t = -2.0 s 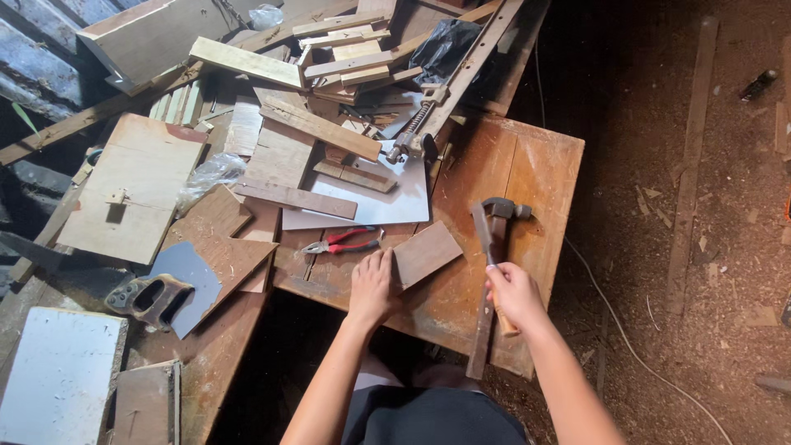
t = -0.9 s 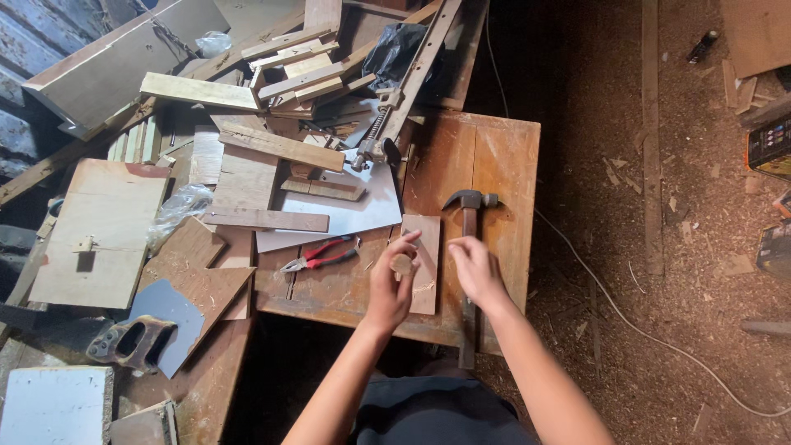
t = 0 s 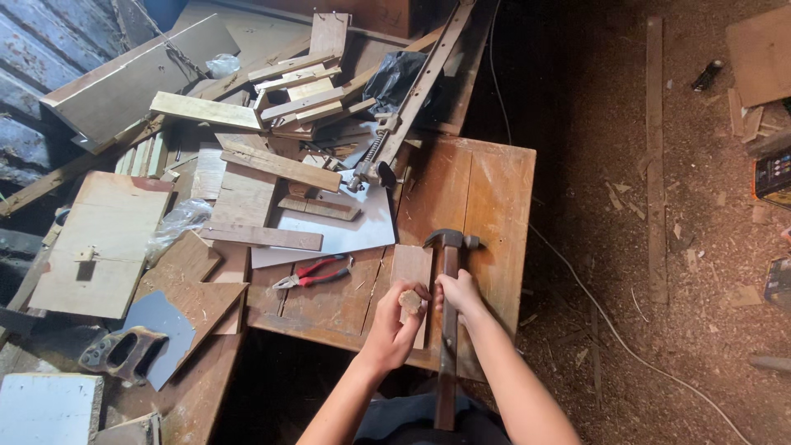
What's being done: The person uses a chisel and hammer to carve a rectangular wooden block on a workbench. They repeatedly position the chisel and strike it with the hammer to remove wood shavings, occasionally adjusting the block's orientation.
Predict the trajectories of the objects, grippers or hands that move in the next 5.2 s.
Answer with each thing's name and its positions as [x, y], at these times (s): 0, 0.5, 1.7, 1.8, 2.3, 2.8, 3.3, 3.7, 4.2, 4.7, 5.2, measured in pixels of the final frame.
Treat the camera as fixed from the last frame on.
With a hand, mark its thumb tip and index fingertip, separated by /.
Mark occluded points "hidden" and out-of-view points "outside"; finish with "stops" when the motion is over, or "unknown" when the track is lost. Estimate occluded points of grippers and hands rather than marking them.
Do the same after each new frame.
wood-handled chisel: [409, 302] [411, 278] [401, 290] [402, 291] [404, 299] [412, 286] [401, 274] [405, 273] [416, 275] [427, 279] [425, 273]
claw hammer: [449, 311] [488, 310] [482, 394] [483, 389] [489, 383] [470, 376] [432, 352] [435, 356] [431, 348] [397, 328] [385, 321]
left hand: [419, 305]/[423, 294] [427, 280]/[420, 279] [416, 301]/[406, 304] [424, 297]/[413, 307] [432, 305]/[422, 306] [428, 295]/[412, 299] [414, 285]/[405, 284] [415, 288]/[404, 282] [441, 284]/[420, 286] [453, 292]/[428, 293] [452, 290]/[427, 293]
right hand: [437, 278]/[446, 278] [473, 283]/[476, 284] [459, 365]/[469, 376] [460, 363]/[469, 373] [464, 362]/[474, 374] [449, 353]/[454, 363] [424, 334]/[422, 337] [423, 338]/[418, 346] [419, 329]/[426, 329] [391, 317]/[398, 315] [378, 324]/[381, 320]

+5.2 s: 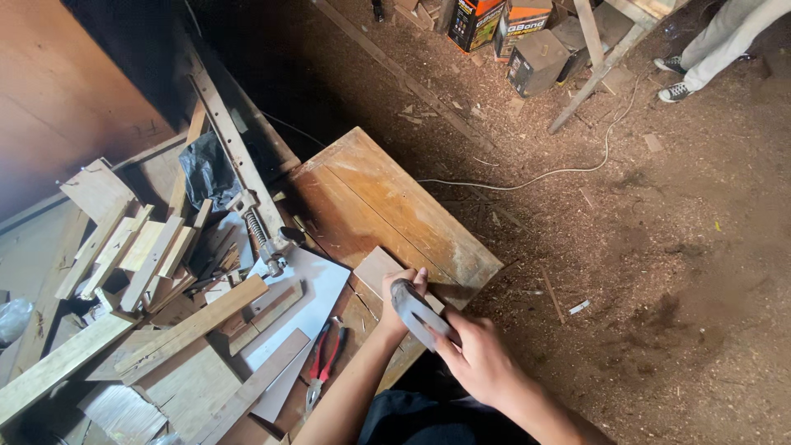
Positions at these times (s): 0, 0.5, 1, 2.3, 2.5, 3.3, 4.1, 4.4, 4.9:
wood-handled chisel: [397, 283] [391, 283] [385, 282] hidden hidden [375, 299] [397, 304] [410, 307] hidden
claw hammer: [441, 333] [439, 327] [495, 299] [426, 343] [425, 338] [493, 331] [480, 332] [468, 337] [430, 327]
left hand: [426, 269]/[415, 292] [420, 279]/[414, 295] [402, 271]/[399, 294] [435, 276]/[427, 294] [436, 274]/[420, 294] [381, 286]/[383, 303] [414, 291]/[403, 308] [428, 294]/[414, 307] [422, 271]/[413, 289]
right hand: [439, 342]/[434, 338] [430, 328]/[422, 320] [472, 291]/[469, 289] [423, 346]/[436, 345] [425, 345]/[446, 351] [466, 322]/[467, 312] [458, 323]/[458, 308] [445, 338]/[448, 337] [428, 332]/[430, 332]

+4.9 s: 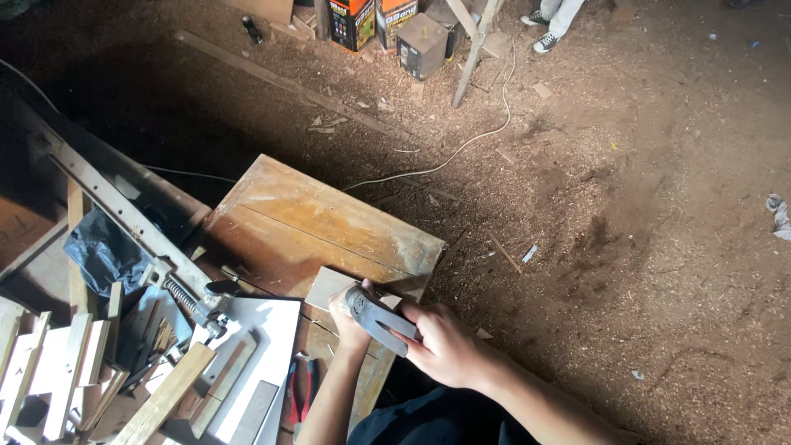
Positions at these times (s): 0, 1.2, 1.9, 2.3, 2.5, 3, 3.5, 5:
wood-handled chisel: hidden [333, 302] [350, 309] [359, 309] [362, 306] [359, 306] hidden [357, 312]
claw hammer: [394, 331] [438, 304] [434, 311] [414, 322] [404, 322] [384, 343] [392, 336] [455, 307]
left hand: [371, 280]/[369, 300] [344, 282]/[346, 303] [359, 288]/[354, 311] [373, 298]/[368, 306] [378, 293]/[376, 297] [379, 287]/[377, 291] [376, 282]/[370, 306] [370, 288]/[362, 310]
right hand: [394, 337]/[396, 336] [420, 309]/[412, 297] [413, 318]/[405, 302] [395, 335]/[394, 318] [389, 338]/[382, 315] [355, 350]/[345, 323] [378, 350]/[381, 342] [424, 309]/[421, 305]

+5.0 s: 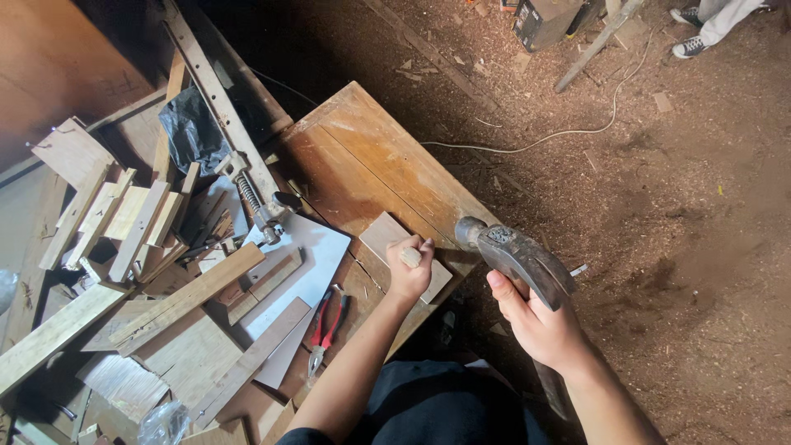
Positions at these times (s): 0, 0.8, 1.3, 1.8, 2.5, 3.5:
wood-handled chisel: [410, 257] hidden hidden hidden [399, 239] [407, 254]
claw hammer: [525, 287] [452, 302] [452, 300] [455, 306] [510, 286] [501, 279]
left hand: [431, 239]/[416, 258] [442, 245]/[425, 263] [437, 246]/[423, 263] [435, 245]/[423, 262] [423, 232]/[403, 242] [425, 241]/[412, 256]
right hand: [493, 277]/[489, 273] [431, 305]/[431, 297] [441, 309]/[438, 305] [445, 307]/[445, 310] [481, 276]/[477, 258] [471, 271]/[465, 249]

